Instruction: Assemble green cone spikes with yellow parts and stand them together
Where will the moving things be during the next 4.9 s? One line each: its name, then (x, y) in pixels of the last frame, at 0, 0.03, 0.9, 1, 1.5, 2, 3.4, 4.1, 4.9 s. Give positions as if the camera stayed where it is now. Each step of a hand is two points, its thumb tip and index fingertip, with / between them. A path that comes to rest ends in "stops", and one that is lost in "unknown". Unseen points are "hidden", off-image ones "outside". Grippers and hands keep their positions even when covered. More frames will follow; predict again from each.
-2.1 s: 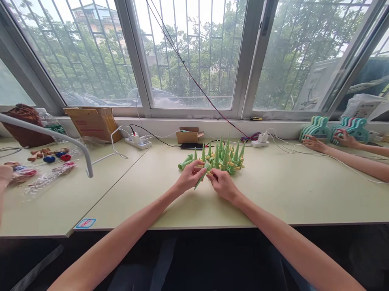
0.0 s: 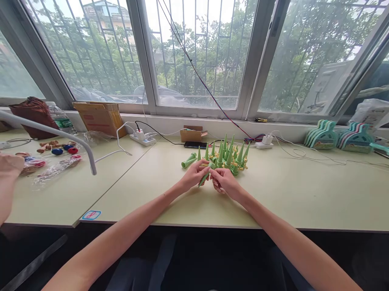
left hand: (212, 167)/(211, 166) (212, 167)/(211, 166) (212, 169)/(212, 177) (212, 169)/(213, 176) (212, 170)/(213, 174) (211, 164)/(208, 175) (208, 174)/(203, 176) (196, 179)/(193, 179) (208, 174)/(204, 177)
right hand: (210, 170)/(213, 179) (210, 169)/(213, 179) (212, 166)/(213, 179) (212, 167)/(213, 179) (212, 168)/(214, 180) (212, 166)/(213, 177) (212, 172)/(217, 182) (212, 172)/(214, 178) (206, 177)/(206, 180)

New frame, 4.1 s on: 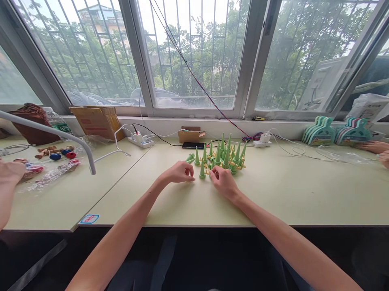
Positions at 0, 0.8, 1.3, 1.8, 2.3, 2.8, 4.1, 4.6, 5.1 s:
left hand: (194, 180)/(191, 180) (205, 175)/(202, 177) (204, 167)/(199, 167) (204, 169)/(201, 170) (204, 167)/(201, 169) (206, 169)/(202, 171) stops
right hand: (211, 172)/(213, 178) (204, 177)/(205, 180) (209, 170)/(209, 175) (209, 169)/(211, 172) (209, 170)/(211, 172) (208, 173)/(210, 173) (207, 174)/(210, 176) (208, 171)/(216, 181) (209, 170)/(213, 180)

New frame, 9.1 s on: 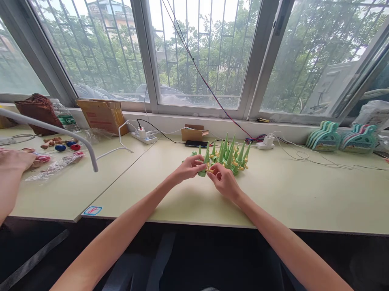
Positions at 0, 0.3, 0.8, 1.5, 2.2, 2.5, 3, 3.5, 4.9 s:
right hand: (208, 173)/(210, 173) (209, 171)/(213, 178) (211, 168)/(213, 179) (210, 170)/(214, 177) (208, 172)/(211, 174) (211, 168)/(213, 180) (210, 172)/(212, 177) stops

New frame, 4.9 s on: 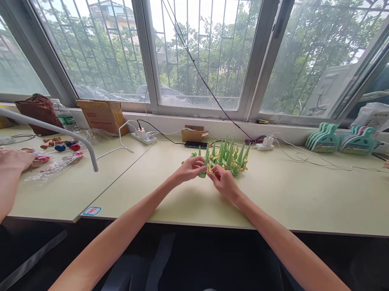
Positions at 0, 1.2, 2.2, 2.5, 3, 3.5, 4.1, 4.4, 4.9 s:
small yellow plastic part: (209, 172) (209, 170) (209, 170) (209, 171) (209, 172) (209, 177) stops
left hand: (210, 167)/(206, 168) (211, 169)/(208, 169) (210, 169)/(208, 169) (210, 169)/(208, 168) (209, 165)/(211, 167) (211, 169)/(212, 172) (212, 170)/(211, 175) stops

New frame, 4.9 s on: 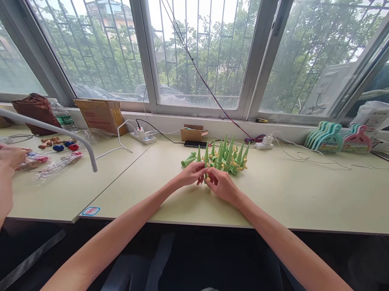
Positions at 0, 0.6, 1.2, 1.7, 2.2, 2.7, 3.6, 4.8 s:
green cone spike: (206, 175) (206, 172) (204, 172) (206, 177) (211, 177) (227, 172) (228, 173) hidden
left hand: (211, 169)/(210, 175) (210, 167)/(210, 170) (209, 167)/(203, 172) (212, 173)/(206, 177) (207, 165)/(206, 167) (204, 168)/(209, 166) (210, 171)/(208, 173) (193, 156)/(193, 159)
right hand: (208, 180)/(207, 179) (206, 178)/(210, 175) (208, 176)/(214, 181) (206, 175)/(212, 180) (209, 173)/(217, 179) (225, 164)/(233, 175) (224, 163)/(229, 173) (217, 171)/(215, 171)

